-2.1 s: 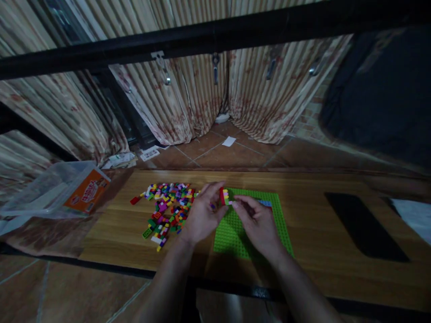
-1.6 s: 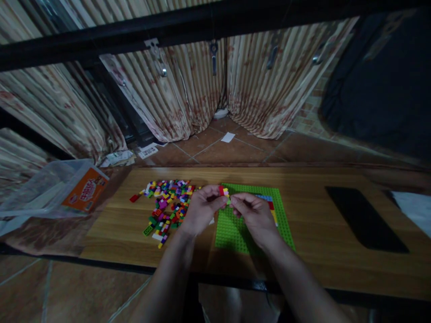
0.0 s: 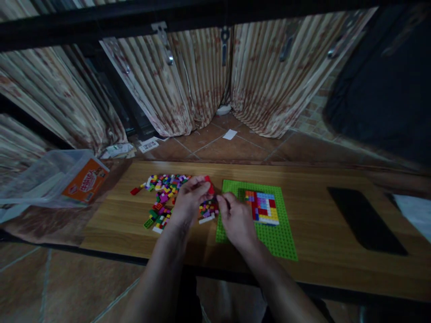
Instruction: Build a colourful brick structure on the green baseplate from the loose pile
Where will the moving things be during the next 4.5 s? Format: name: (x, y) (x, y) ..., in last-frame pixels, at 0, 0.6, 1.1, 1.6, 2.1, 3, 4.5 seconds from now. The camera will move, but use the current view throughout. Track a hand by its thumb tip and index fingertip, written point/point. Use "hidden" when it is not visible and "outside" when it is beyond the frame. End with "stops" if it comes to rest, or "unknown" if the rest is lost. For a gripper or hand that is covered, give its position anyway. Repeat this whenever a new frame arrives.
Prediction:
long red brick: (209, 186) (203, 184) (212, 183) (252, 188) (254, 191) stops
left hand: (214, 185)/(209, 180) (207, 183)/(200, 179) (215, 184)/(210, 182) (245, 189)/(247, 183) (243, 196)/(248, 187) (244, 198)/(249, 187) (238, 196)/(241, 179)
right hand: (219, 197)/(216, 205) (201, 200)/(198, 201) (231, 189)/(227, 186) (262, 189)/(255, 189) (265, 190)/(258, 191) (262, 191)/(256, 191) (268, 185)/(263, 186)

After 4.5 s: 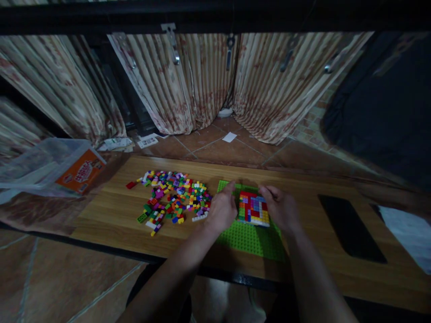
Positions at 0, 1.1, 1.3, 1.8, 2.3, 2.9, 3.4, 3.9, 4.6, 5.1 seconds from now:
long white brick: (199, 218) (197, 219) (199, 216) (255, 195) (257, 198) (264, 198) (261, 198) stops
left hand: (232, 197)/(236, 181) (199, 175)/(201, 167) (200, 174)/(201, 167) (217, 183)/(220, 176) (243, 199)/(248, 188) (252, 206)/(259, 196) (251, 205)/(257, 195) (249, 206)/(256, 197) (255, 208)/(256, 194) (255, 209)/(255, 195)
right hand: (262, 188)/(257, 190) (205, 218)/(201, 221) (206, 216)/(203, 220) (260, 199)/(256, 198) (265, 199)/(260, 198) (273, 194)/(265, 197) (266, 195)/(261, 197) (265, 196)/(261, 198) stops

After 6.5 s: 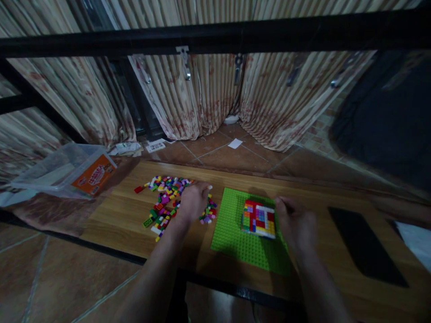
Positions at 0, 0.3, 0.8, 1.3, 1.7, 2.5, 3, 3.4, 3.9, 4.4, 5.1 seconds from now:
small white brick: (210, 187) (237, 198) (245, 200) (266, 201) (266, 203) (264, 205) (264, 204) (264, 204) (264, 205) hidden hidden
left hand: (208, 190)/(213, 190) (236, 203)/(241, 200) (246, 205)/(247, 207) (237, 199)/(237, 199) (237, 200)/(238, 199) (237, 201)/(239, 200) (240, 205)/(243, 203) (241, 206)/(244, 204) (242, 207)/(246, 205) (246, 207)/(247, 204) (248, 208)/(253, 201)
right hand: (276, 199)/(273, 201) (251, 204)/(245, 198) (249, 204)/(241, 204) (271, 202)/(266, 202) (269, 204)/(263, 205) (269, 205)/(262, 206) (267, 204)/(262, 206) (267, 204)/(262, 205) (266, 203)/(262, 204) (255, 205)/(247, 202) (250, 205)/(247, 204)

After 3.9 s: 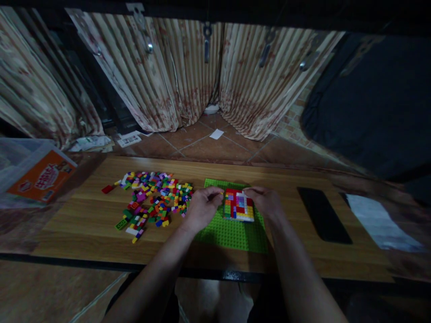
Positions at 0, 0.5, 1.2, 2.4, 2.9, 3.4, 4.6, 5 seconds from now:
tiny yellow brick: hidden (224, 192) (225, 192) (245, 192) (245, 192) hidden hidden hidden
left hand: (223, 197)/(226, 195) (226, 196)/(228, 193) (228, 197)/(232, 190) (222, 197)/(225, 189) (226, 201)/(228, 194) (198, 187)/(203, 181) (180, 192)/(188, 187) (187, 194)/(193, 192)
right hand: (245, 190)/(242, 192) (234, 193)/(226, 191) (229, 194)/(227, 193) (248, 191)/(244, 192) stops

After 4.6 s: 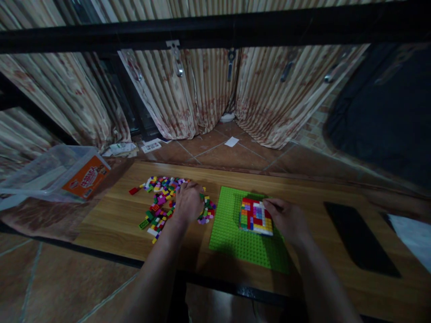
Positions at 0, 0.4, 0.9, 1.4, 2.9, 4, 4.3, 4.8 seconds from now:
small yellow brick: (204, 189) (204, 187) (211, 192) (234, 193) (234, 196) (239, 197) (241, 199) (209, 192)
small white brick: hidden hidden hidden (237, 198) (267, 202) (264, 203) stops
left hand: (198, 198)/(205, 193) (204, 200)/(210, 198) (212, 196)/(213, 196) (237, 198)/(236, 193) (238, 200)/(234, 196) (241, 202)/(237, 198) (243, 203)/(240, 199) (208, 193)/(211, 191)
right hand: (265, 202)/(262, 203) (265, 202)/(261, 204) (269, 196)/(264, 197) (239, 204)/(237, 200) (271, 203)/(265, 204) (268, 201)/(263, 202) stops

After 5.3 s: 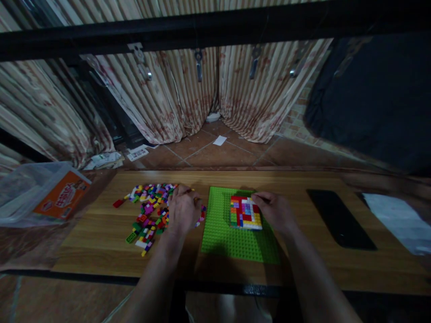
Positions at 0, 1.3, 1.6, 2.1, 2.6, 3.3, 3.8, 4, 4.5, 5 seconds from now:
small green brick: hidden (210, 195) (227, 199) (248, 192) (255, 197) stops
left hand: (197, 200)/(200, 198) (208, 198)/(210, 197) (225, 202)/(226, 201) (229, 202)/(230, 205) (228, 201)/(228, 205) (227, 202)/(227, 207) (227, 203)/(227, 207) (227, 203)/(227, 208) (227, 204)/(229, 209) (230, 208)/(232, 210)
right hand: (254, 196)/(250, 198) (252, 193)/(247, 191) (230, 205)/(222, 197) (250, 194)/(244, 192) (257, 196)/(253, 198) (259, 198)/(251, 198) (259, 196)/(251, 199) (258, 197)/(251, 200) (255, 196)/(252, 198) (254, 196)/(251, 197)

